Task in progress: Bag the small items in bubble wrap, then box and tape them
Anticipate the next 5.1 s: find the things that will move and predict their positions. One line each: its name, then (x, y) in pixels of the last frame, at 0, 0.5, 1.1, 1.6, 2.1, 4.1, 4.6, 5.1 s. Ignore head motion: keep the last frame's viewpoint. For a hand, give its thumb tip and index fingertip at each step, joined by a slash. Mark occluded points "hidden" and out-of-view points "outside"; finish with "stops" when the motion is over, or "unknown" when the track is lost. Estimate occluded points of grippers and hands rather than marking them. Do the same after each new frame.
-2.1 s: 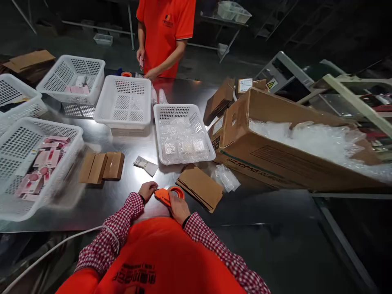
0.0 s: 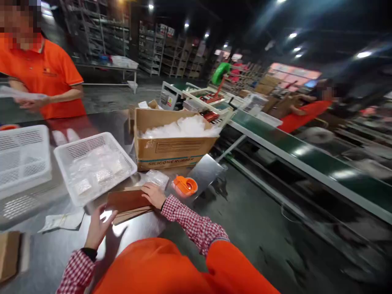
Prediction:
small brown cardboard box: (129, 200) (83, 220) (82, 256) (87, 265) (85, 267) (67, 283) (69, 279) (71, 282)
bubble-wrapped small item: (156, 179) (156, 179) (156, 179) (156, 179) (156, 179) (87, 271) (86, 271) (92, 269)
left hand: (116, 211)/(110, 205) (85, 223)/(69, 212) (61, 263)/(55, 250) (77, 276)/(77, 258) outside/(76, 275) (66, 285)/(60, 276) (60, 285)/(60, 276) (74, 276)/(66, 266)
right hand: (141, 196)/(138, 191) (116, 213)/(116, 212) (96, 236)/(95, 237) (101, 252)/(97, 234) (107, 257)/(100, 244) (74, 283)/(80, 274) (83, 273)/(82, 276) (91, 261)/(75, 264)

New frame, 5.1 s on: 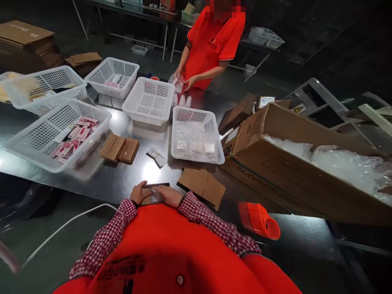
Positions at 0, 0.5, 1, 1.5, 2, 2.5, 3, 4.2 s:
orange tape dispenser: (262, 220) (262, 220) (262, 220) (262, 220) (262, 220) (263, 220) (174, 194) (162, 189)
small brown cardboard box: (153, 194) (157, 195) (156, 198) (162, 195) (163, 195) (160, 187) hidden (148, 187)
left hand: (151, 192)/(148, 182) (145, 199)/(150, 190) (146, 192)/(146, 189) (151, 194)/(154, 185) (156, 188)/(153, 184) (157, 178)/(155, 175) unknown
right hand: (163, 194)/(155, 186) (166, 199)/(164, 187) (167, 199)/(164, 192) (190, 209)/(194, 190) (167, 207)/(166, 190) (261, 218)/(276, 221) (182, 195)/(177, 183) (158, 184)/(155, 180)

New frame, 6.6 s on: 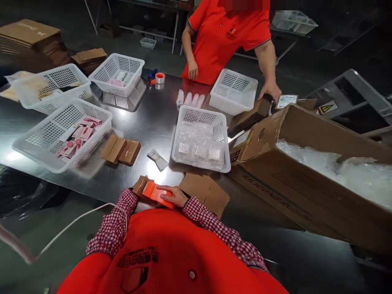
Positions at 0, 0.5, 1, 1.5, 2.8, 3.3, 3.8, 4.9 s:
orange tape dispenser: (158, 194) (144, 192) (161, 199) (176, 206) hidden (257, 228) stops
small brown cardboard box: (141, 187) (134, 192) (143, 192) (146, 191) (100, 174) stops
small brown cardboard box: (205, 193) (205, 193) (205, 193) (205, 193) (205, 193) (206, 192) (159, 194) (161, 203)
left hand: (143, 174)/(143, 178) (135, 200)/(143, 179) (137, 199)/(144, 181) (147, 200)/(153, 186) (166, 186)/(164, 184) (187, 193)/(187, 189) (149, 179)/(145, 171) (143, 206)/(151, 200)
right hand: (161, 197)/(156, 189) (141, 191)/(139, 183) (157, 202)/(157, 191) (173, 208)/(170, 198) unknown

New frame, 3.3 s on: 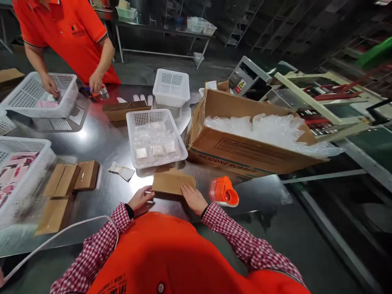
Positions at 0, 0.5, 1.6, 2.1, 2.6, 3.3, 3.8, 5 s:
small brown cardboard box: (173, 184) (128, 206) (133, 214) (134, 207) (124, 207) (127, 205) (127, 204) (127, 201)
bubble-wrapped small white item: (170, 148) (170, 148) (170, 148) (170, 148) (170, 148) (148, 152) (145, 155) (122, 204)
left hand: (154, 193)/(155, 189) (113, 196)/(109, 188) (116, 227)/(123, 216) (126, 224)/(128, 209) (107, 201)/(112, 198) (110, 203)/(115, 200) (110, 203)/(115, 200) (111, 201)/(116, 196)
right hand: (186, 196)/(180, 188) (136, 210)/(136, 208) (148, 217)/(142, 204) (144, 198)/(140, 194) (128, 197)/(125, 194) (145, 159)/(139, 149) (146, 159)/(143, 151) (126, 200)/(130, 193)

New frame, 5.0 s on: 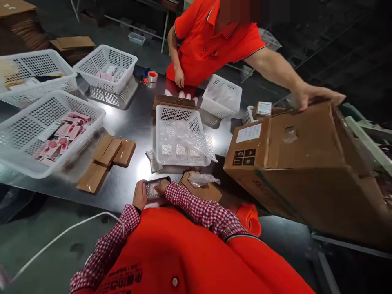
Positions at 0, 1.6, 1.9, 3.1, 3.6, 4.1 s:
orange tape dispenser: (248, 219) (248, 219) (248, 219) (248, 219) (262, 221) (177, 204)
small brown cardboard box: (157, 189) (164, 203) (163, 202) (161, 201) (161, 201) (157, 197)
bubble-wrapped small white item: (154, 191) (187, 210) (187, 209) hidden hidden hidden
left hand: (144, 184)/(147, 181) (155, 202)/(154, 193) (156, 201)/(158, 194) (156, 189)/(154, 182) (153, 187)/(154, 182) (153, 186)/(156, 183)

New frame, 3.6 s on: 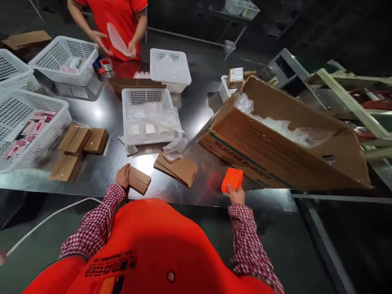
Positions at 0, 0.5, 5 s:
orange tape dispenser: (232, 180) (149, 177) (141, 175)
right hand: (228, 182)/(228, 182) (148, 177)/(151, 178) (141, 172)/(138, 168)

